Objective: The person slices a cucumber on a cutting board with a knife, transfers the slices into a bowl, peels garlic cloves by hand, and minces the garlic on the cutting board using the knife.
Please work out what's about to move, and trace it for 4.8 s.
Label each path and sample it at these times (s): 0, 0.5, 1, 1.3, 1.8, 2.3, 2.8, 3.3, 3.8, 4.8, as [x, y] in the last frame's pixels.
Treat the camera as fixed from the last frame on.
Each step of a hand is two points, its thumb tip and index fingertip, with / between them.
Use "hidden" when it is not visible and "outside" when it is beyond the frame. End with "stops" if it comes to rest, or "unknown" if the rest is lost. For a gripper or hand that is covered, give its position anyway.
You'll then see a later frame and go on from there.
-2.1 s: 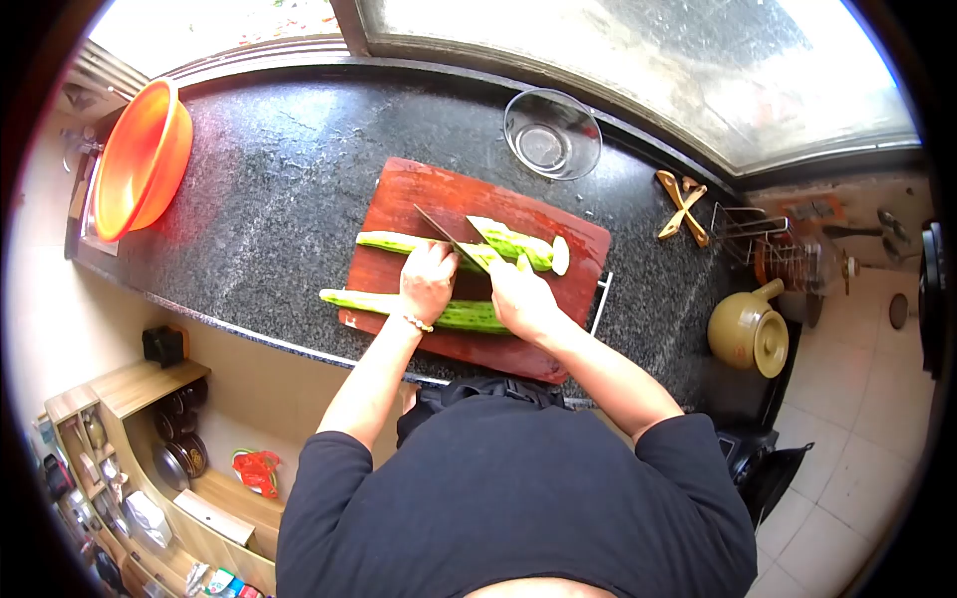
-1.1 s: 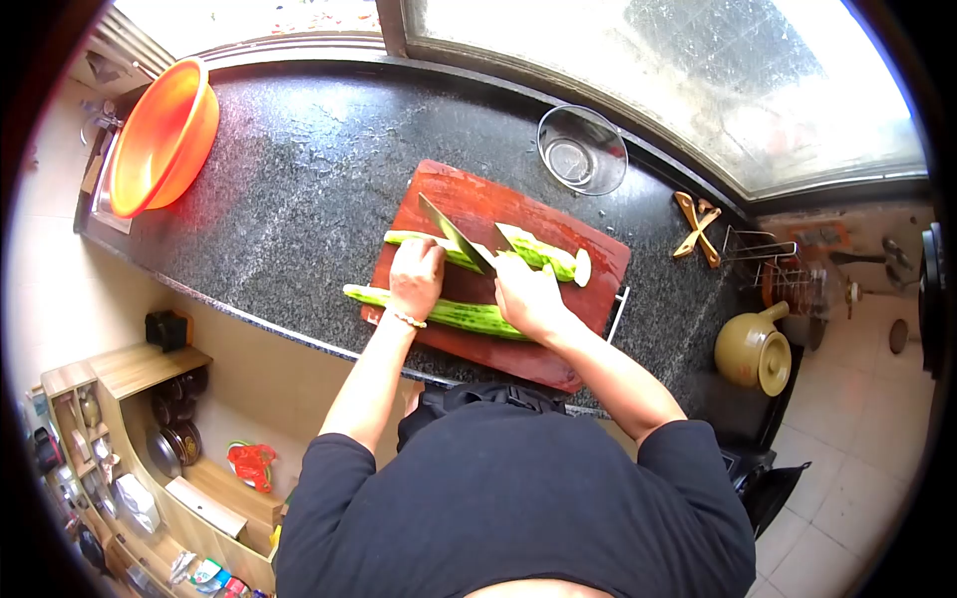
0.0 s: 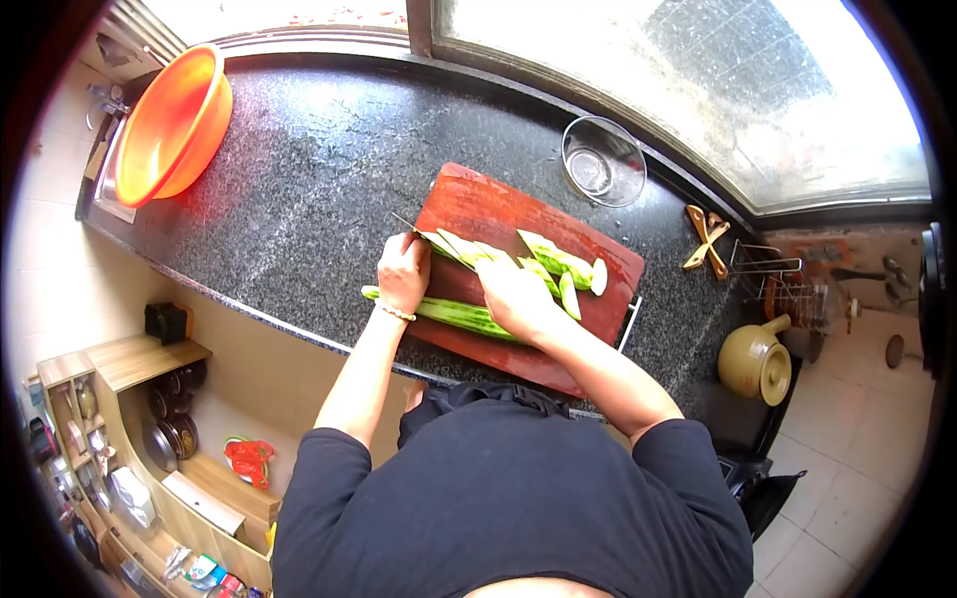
steel cleaver with black handle: [440, 247] [429, 243] [602, 270] [649, 309] [601, 285] [592, 280] [624, 240] [659, 153] [644, 256] [637, 299]
pile of cucumber slices: [547, 266] [547, 266] [513, 263] [533, 263] [547, 265] [556, 258] [593, 213] [606, 170] stops
small bunch of cucumber slices: hidden hidden hidden hidden hidden hidden [602, 303] [602, 303] [602, 303] [662, 183]
left hand: [424, 248]/[425, 246] [423, 249]/[426, 244] [465, 249]/[456, 224] [508, 264]/[493, 226] [567, 255]/[525, 213] [585, 245]/[562, 217] [621, 195]/[606, 170] [608, 151]/[602, 135] [534, 282]/[575, 271] [612, 181]/[629, 165]
right hand: [489, 281]/[486, 276] [471, 275]/[463, 259] [611, 301]/[604, 295] [649, 332]/[643, 327] [608, 311]/[602, 304] [597, 304]/[589, 292] [629, 272]/[626, 257] [671, 197]/[671, 190] [663, 287]/[657, 274] [646, 331]/[638, 318]

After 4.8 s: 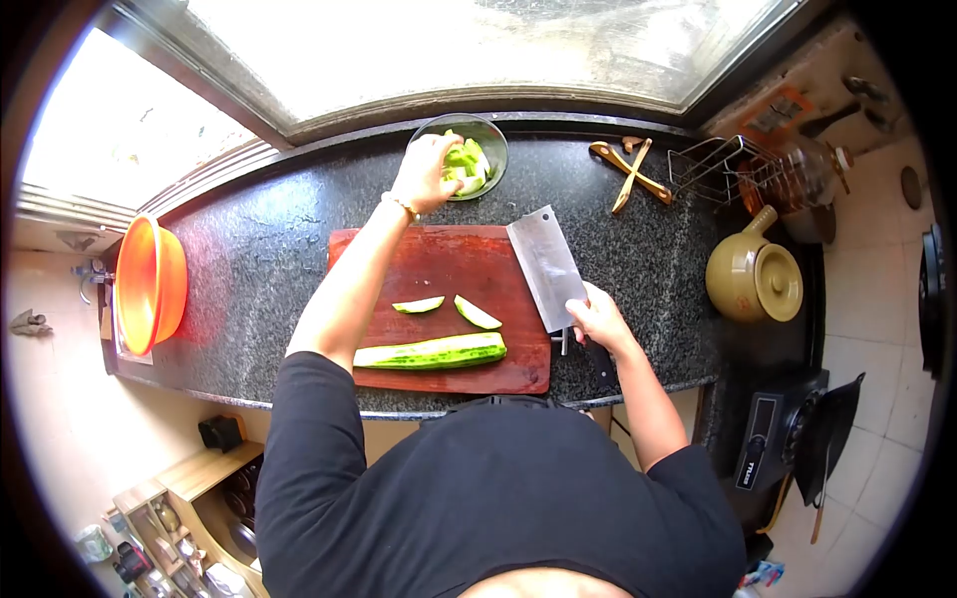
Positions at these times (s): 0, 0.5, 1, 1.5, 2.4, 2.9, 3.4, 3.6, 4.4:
steel cleaver with black handle: [549, 274] [552, 288] [551, 287] [551, 288] [505, 301] [487, 300] [485, 307] [481, 297] [469, 313]
long peeled cucumber: [417, 354] [417, 354] [417, 354] [417, 354] [411, 322] [410, 321] [406, 322] [403, 322] [386, 325]
pair of cucumber wedges: [473, 311] [473, 312] [484, 302] [483, 172] hidden hidden hidden hidden hidden
left hand: [455, 175]/[459, 152] [449, 305]/[459, 298] [481, 304]/[484, 286] [475, 188]/[477, 167] [474, 324]/[480, 303] [482, 319]/[483, 305] [479, 317]/[481, 308] [478, 316]/[478, 307] [460, 320]/[463, 314]
right hand: [570, 303]/[563, 292] [570, 318]/[565, 306] [573, 319]/[568, 308] [574, 318]/[568, 305] [555, 323]/[547, 314] [545, 319]/[542, 313] [541, 331]/[536, 322] [533, 321]/[520, 306] [523, 338]/[518, 326]

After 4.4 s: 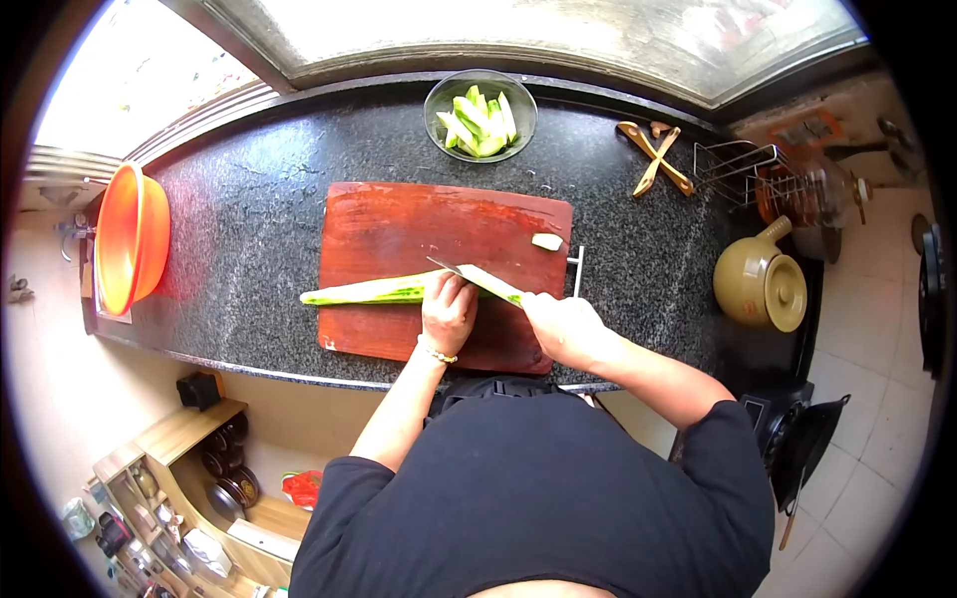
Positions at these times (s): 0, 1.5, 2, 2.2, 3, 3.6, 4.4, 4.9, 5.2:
steel cleaver with black handle: [481, 286] [443, 278] [433, 281] [424, 287] [564, 259] [590, 261] [577, 267] [529, 250] [526, 236]
long peeled cucumber: [386, 290] [373, 294] [363, 297] [359, 296] [376, 300] stops
handful of cucumber slices: hidden [478, 280] [478, 280] [478, 280] [486, 285] [450, 171] hidden hidden hidden
few loose cucumber wedges: [547, 241] [547, 241] [547, 241] [547, 241] [547, 241] [547, 241] [524, 240] [502, 226] [499, 202]
left hand: [469, 291]/[473, 286] [442, 300]/[444, 292] [428, 303]/[429, 296] [426, 303]/[426, 299] [457, 289]/[496, 274] [453, 177]/[466, 141] [513, 235]/[500, 208] [502, 237]/[493, 206] [500, 213]/[488, 183]
right hand: [537, 319]/[532, 305] [495, 314]/[493, 308] [479, 313]/[474, 303] [479, 322]/[475, 316] [579, 297]/[571, 284] [596, 293]/[592, 289] [589, 301]/[584, 296] [545, 288]/[534, 273] [544, 274]/[532, 254]

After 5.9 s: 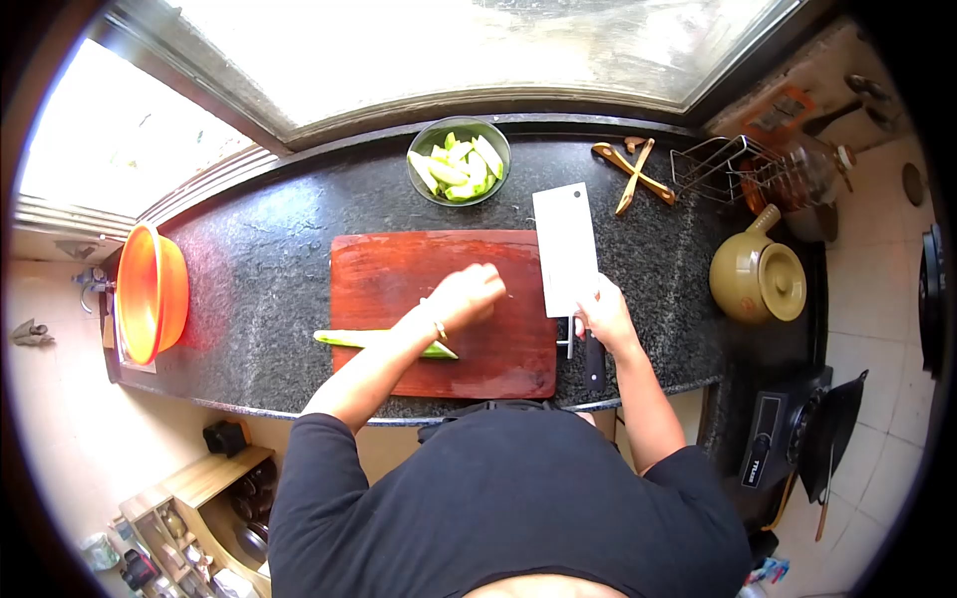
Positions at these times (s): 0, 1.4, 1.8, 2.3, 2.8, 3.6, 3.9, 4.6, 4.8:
steel cleaver with black handle: [568, 256] [481, 327] [474, 324] [469, 328] [455, 327] [429, 317] [408, 323] [387, 341] [377, 333]
long peeled cucumber: [381, 341] [403, 324] [398, 324] [393, 325] [386, 326] [385, 328] [378, 329] [370, 330] [366, 330]
left hand: [488, 297]/[494, 289] [457, 328]/[459, 321] [456, 327]/[459, 320] [444, 328]/[446, 320] [435, 328]/[437, 323] [413, 331]/[413, 328] [410, 336]/[408, 329] [384, 337]/[382, 333] [380, 340]/[375, 333]
right hand: [575, 289]/[571, 289] [537, 354]/[534, 346] [525, 351]/[521, 343] [526, 352]/[521, 345] [509, 351]/[507, 343] [481, 343]/[478, 337] [460, 340]/[455, 332] [441, 345]/[395, 320] [430, 346]/[405, 321]

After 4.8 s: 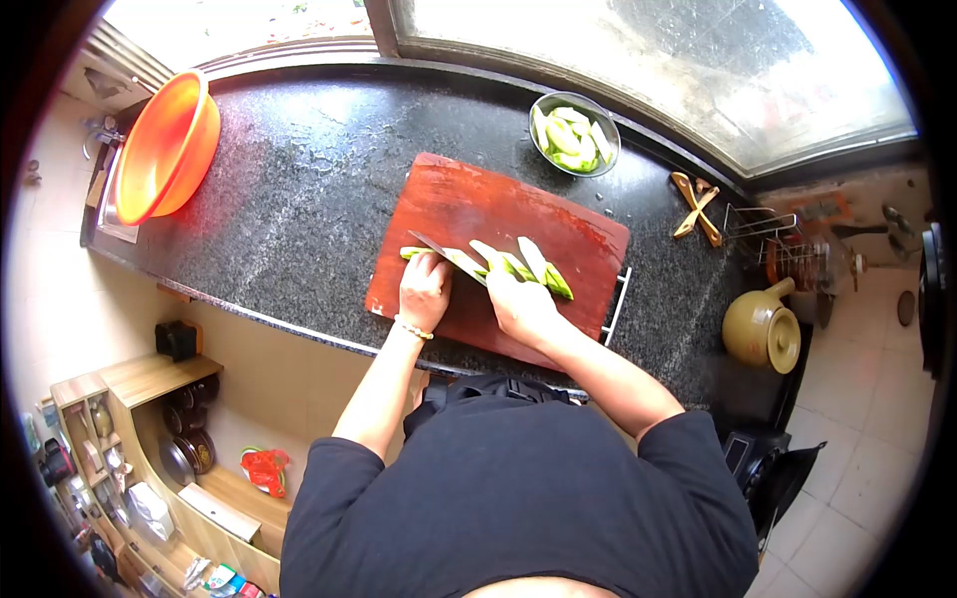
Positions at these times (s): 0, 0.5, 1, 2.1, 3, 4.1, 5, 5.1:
steel cleaver with black handle: [453, 260] [501, 266] [494, 280] [469, 261] [566, 284] [653, 195] [530, 258] [509, 276]
long peeled cucumber: [429, 256] [439, 257] [467, 275] [461, 274] hidden hidden hidden hidden
bunch of long cucumber slices: [522, 268] [522, 268] [522, 268] [522, 268] [515, 266] [572, 130] hidden hidden
left hand: [442, 271]/[443, 261] [431, 261]/[427, 243] [466, 279]/[467, 272] [447, 274]/[450, 267] [520, 273]/[489, 235] [574, 115]/[576, 98] [315, 440]/[324, 437] [314, 442]/[318, 441]
right hand: [504, 291]/[490, 257] [532, 311]/[536, 302] [530, 325]/[530, 310] [505, 302]/[504, 282] [575, 318]/[571, 308] [655, 237]/[652, 221] [552, 299]/[555, 275] [516, 318]/[522, 301]

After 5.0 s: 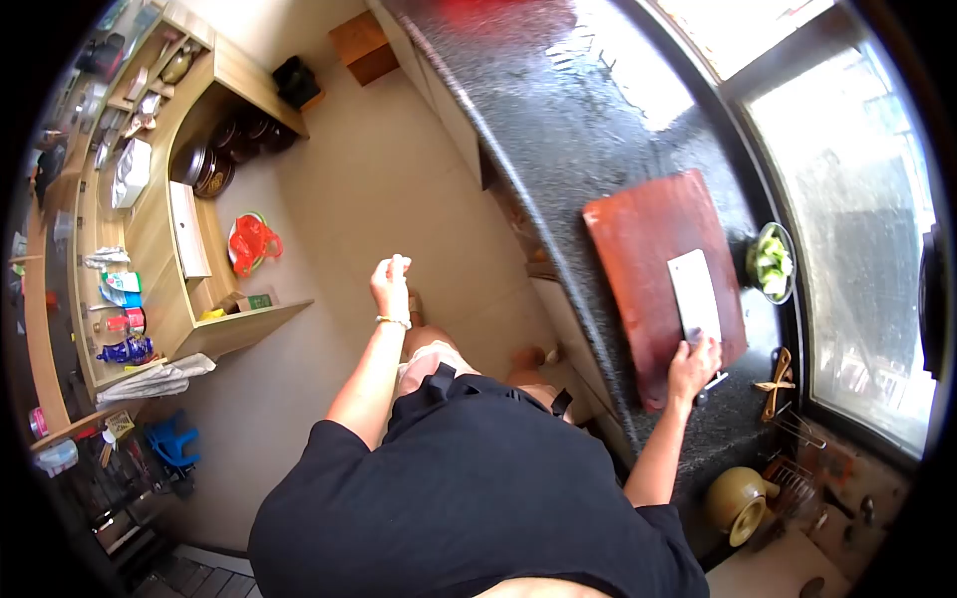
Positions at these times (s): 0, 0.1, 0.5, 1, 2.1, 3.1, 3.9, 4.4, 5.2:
garlic bulb: hidden hidden hidden [526, 216] [485, 224] [486, 227] [494, 231] [522, 219] hidden
garlic cloves: hidden hidden hidden hidden hidden hidden [501, 241] [507, 250] [464, 255]
left hand: [397, 254]/[405, 261] [383, 256]/[386, 259] [324, 248]/[330, 259] [386, 245]/[392, 251] [485, 212]/[490, 221] [491, 231]/[489, 231] [498, 232]/[499, 233] [531, 213]/[530, 215] [480, 225]/[491, 248]
right hand: [686, 343]/[705, 329] [672, 329]/[690, 321] [466, 259]/[467, 262] [522, 224]/[525, 226] [486, 224]/[489, 222] [492, 227]/[493, 229] [501, 238]/[503, 237] [510, 249]/[508, 242] [476, 251]/[483, 247]

